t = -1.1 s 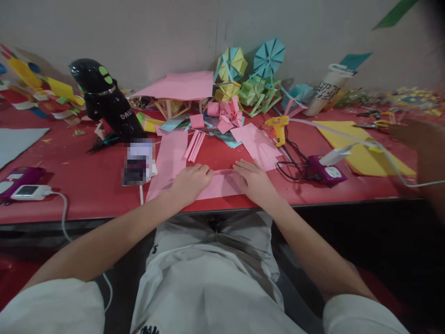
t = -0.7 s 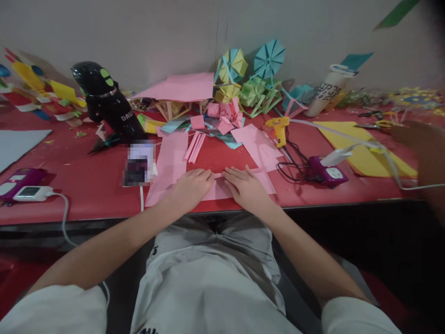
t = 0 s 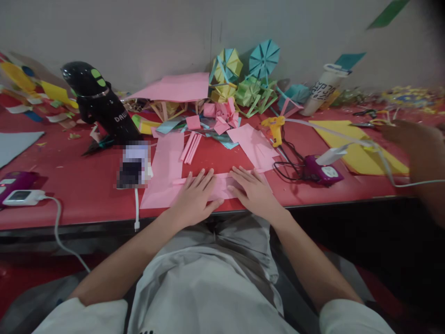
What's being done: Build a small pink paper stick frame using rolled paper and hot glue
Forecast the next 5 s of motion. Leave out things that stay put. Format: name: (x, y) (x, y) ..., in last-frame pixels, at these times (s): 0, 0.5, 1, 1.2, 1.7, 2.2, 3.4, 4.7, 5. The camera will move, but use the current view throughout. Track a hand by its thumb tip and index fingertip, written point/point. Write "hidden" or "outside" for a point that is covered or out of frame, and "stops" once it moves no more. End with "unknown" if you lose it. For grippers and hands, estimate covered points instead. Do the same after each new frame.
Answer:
partly rolled pink paper strip: (220, 186) (220, 187) (219, 186) (219, 187) (219, 187) (220, 187) (221, 186) (224, 202) (223, 203)
left hand: (222, 200)/(218, 176) (218, 202)/(215, 175) (213, 201)/(209, 172) unknown
right hand: (231, 188)/(228, 173) (233, 188)/(229, 173) (233, 189)/(230, 173) (233, 189)/(231, 173) (234, 189)/(230, 173) (233, 189)/(230, 173) (247, 169)/(249, 172) (216, 153)/(214, 150) (214, 154)/(212, 150)

